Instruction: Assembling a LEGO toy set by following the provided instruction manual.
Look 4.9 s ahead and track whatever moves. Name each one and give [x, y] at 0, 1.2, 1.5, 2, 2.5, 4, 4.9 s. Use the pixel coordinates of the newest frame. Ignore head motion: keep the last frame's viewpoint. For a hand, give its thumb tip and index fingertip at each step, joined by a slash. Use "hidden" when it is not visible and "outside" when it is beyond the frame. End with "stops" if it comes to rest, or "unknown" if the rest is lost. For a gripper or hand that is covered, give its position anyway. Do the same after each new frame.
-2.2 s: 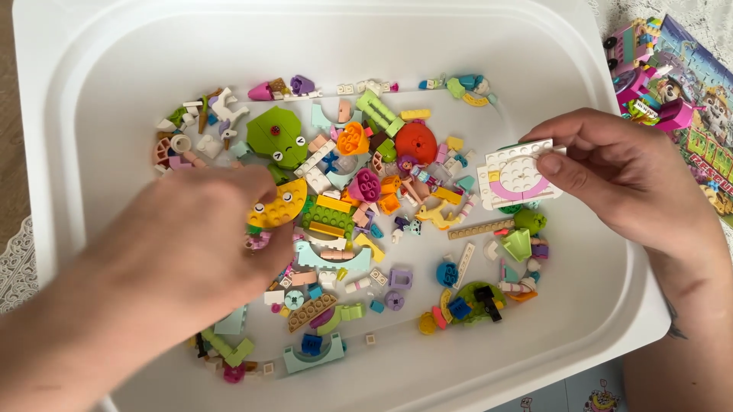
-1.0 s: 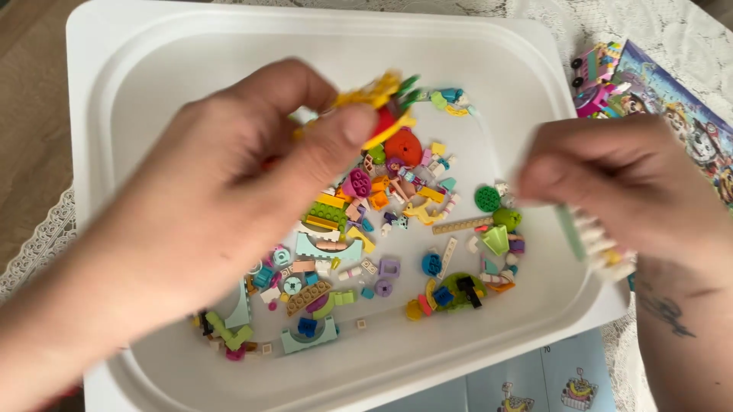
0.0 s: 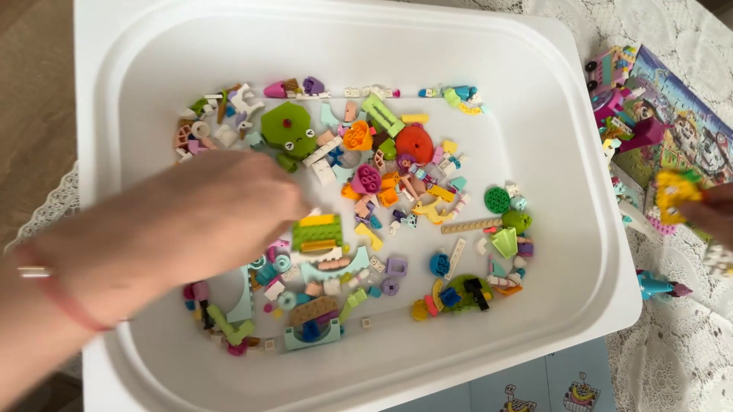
white and pink LEGO plate assembly: [719, 257] [612, 254] [565, 253] [552, 243] [530, 227] [524, 233] [529, 218]
yellow LEGO taco with face: [676, 195] [636, 204] stops
green octagonal LEGO plate with face: [287, 128] [298, 143] [313, 161] [313, 161] [313, 161] [312, 160] [261, 125]
left hand: [246, 103]/[249, 54] [208, 181]/[247, 141] [215, 276]/[285, 203] [214, 185]/[200, 143] [153, 168]/[169, 126] [260, 196]/[283, 122] [286, 187]/[305, 186]

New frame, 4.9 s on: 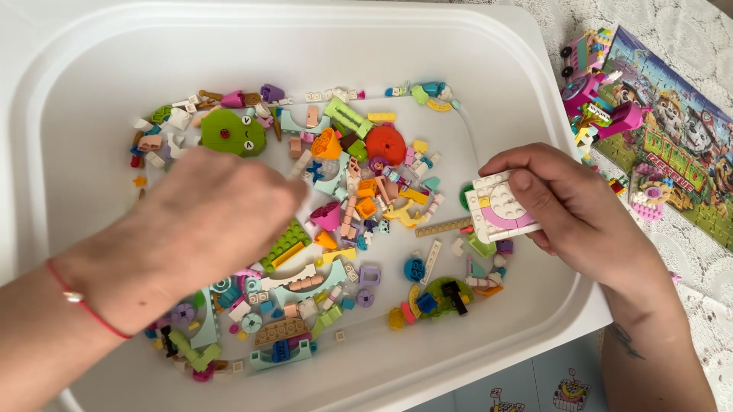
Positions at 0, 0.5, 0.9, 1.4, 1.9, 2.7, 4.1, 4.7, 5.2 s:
white and pink LEGO plate assembly: [503, 207] [497, 189] [496, 193] [497, 198] [497, 198] [490, 201] [494, 195] [559, 115] [545, 116]
green LEGO plate with yellow strips: [283, 245] [267, 200] [254, 166] stops
magenta LEGO cone: [326, 215] [297, 186] [287, 159] stops
pale aqua LEGO arch: [312, 287] [312, 287] [312, 287] [312, 287] [323, 280] [265, 289] stops
left hand: [252, 190]/[274, 188] [255, 243]/[302, 221] [249, 303]/[273, 285] [206, 270]/[210, 267] [254, 275]/[257, 284] [209, 281]/[201, 276] [191, 267]/[261, 187] [261, 308]/[274, 281] [316, 251]/[345, 209]
right hand: [513, 174]/[484, 176] [514, 170]/[492, 160] [511, 175]/[491, 165] [511, 179]/[492, 169] [509, 178]/[490, 170] [503, 185]/[485, 175] [514, 175]/[495, 161] [588, 110]/[589, 90] [578, 113]/[576, 83]

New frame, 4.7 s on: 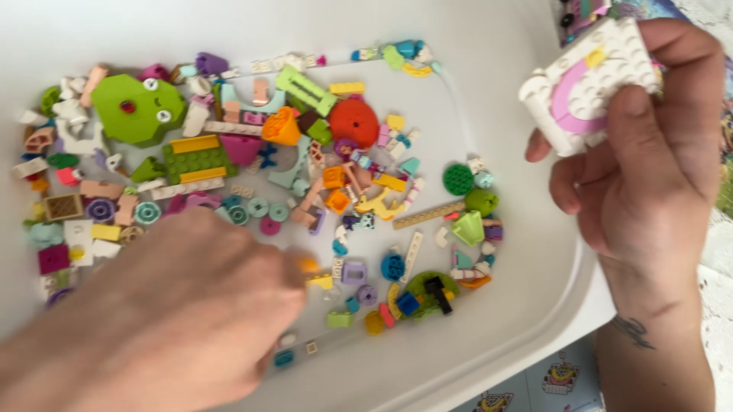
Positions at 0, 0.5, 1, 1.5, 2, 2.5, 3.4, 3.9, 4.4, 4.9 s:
white and pink LEGO plate assembly: [589, 87] [571, 89] [540, 116] [492, 294] outside [480, 411] outside outside outside outside
left hand: [228, 333]/[243, 299] [293, 260]/[325, 206] [358, 294]/[369, 236] outside/[322, 349] outside outside outside outside outside outside
right hand: [630, 81]/[630, 54] [618, 85]/[615, 44] [582, 122]/[562, 64] [580, 294]/[590, 208] outside/[491, 373] outside outside outside outside outside

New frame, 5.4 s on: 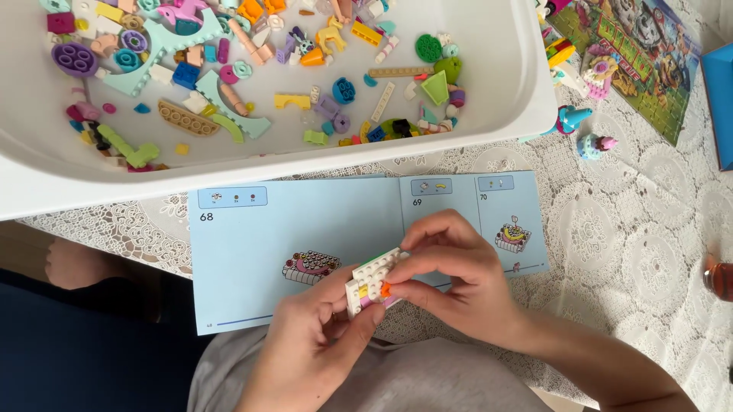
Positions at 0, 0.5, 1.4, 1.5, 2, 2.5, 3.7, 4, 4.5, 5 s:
white and pink LEGO plate assembly: [376, 285] [377, 284] [369, 300] [369, 302] [367, 308] [365, 311] [371, 301] stops
small round orange LEGO piece: [385, 290] [381, 293] [383, 304] [384, 307] [376, 311] [377, 315] [384, 303] [380, 298] [383, 298] [378, 303]
left hand: [379, 312]/[390, 277] [379, 308]/[382, 273] [374, 318]/[375, 281] [372, 322]/[373, 281] [360, 326]/[364, 288] [353, 338]/[352, 300] [358, 331]/[365, 280] [352, 328]/[365, 278] [361, 324]/[369, 280] [359, 317]/[361, 279]
right hand: [394, 294]/[395, 278] [389, 296]/[381, 249] [388, 310]/[387, 264] [389, 315]/[388, 267] [381, 319]/[388, 282] [381, 331]/[375, 274] [388, 309]/[375, 264] [386, 306]/[392, 286] [386, 304]/[395, 273] [381, 308]/[375, 268]

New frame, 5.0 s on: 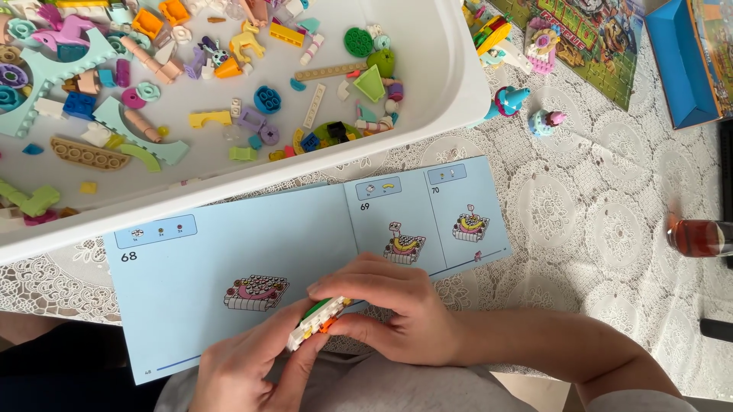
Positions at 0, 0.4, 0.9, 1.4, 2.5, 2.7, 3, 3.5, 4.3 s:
white and pink LEGO plate assembly: [318, 322] [322, 324] [322, 314] [254, 308] outside [2, 105] [262, 172] [294, 189] [354, 217]
small round orange LEGO piece: [326, 326] [333, 324] [326, 319] [259, 310] outside [5, 108] [264, 177] [291, 191] [360, 220]
curved yellow LEGO tile: hidden hidden hidden hidden outside outside outside [349, 44] [376, 223]
left hand: [317, 338]/[314, 299] [326, 331]/[317, 297] [318, 327]/[311, 291] [263, 316]/[260, 288] outside [23, 138]/outside [276, 202]/[213, 87] [303, 249]/[276, 115] [364, 250]/[364, 171]
right hand: [332, 330]/[318, 291] [336, 324]/[324, 297] [329, 320]/[319, 290] [330, 371]/[295, 314] outside outside outside outside [380, 205]/[375, 183]

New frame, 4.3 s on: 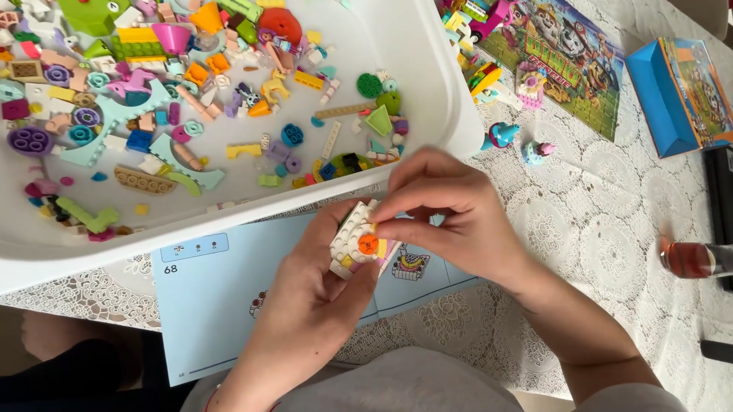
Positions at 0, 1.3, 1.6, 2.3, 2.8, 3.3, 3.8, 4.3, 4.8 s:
white and pink LEGO plate assembly: [362, 241] [371, 250] [370, 253] [370, 256] [371, 253] [365, 248] [379, 252] [372, 251] [370, 249]
small round orange LEGO piece: [368, 244] [375, 256] [375, 257] [375, 262] [374, 263] [370, 257] [381, 258] [377, 257] [376, 255]
curved yellow LEGO tile: [381, 246] [387, 255] [389, 259] [387, 258] [384, 253] [381, 248] [394, 251] [390, 248] [388, 239]
left hand: [372, 270]/[369, 202] [382, 265]/[369, 219] [387, 277]/[371, 207] [389, 272]/[373, 213] [388, 271]/[373, 212] [387, 265]/[375, 213] [390, 263]/[370, 197] [390, 263]/[369, 208] [391, 265]/[369, 205]
right hand: [384, 230]/[379, 212] [389, 249]/[379, 220] [391, 250]/[380, 220] [389, 250]/[384, 223] [386, 258]/[386, 229] [393, 247]/[386, 216] [400, 250]/[391, 224] [399, 253]/[381, 221] [394, 253]/[379, 217]

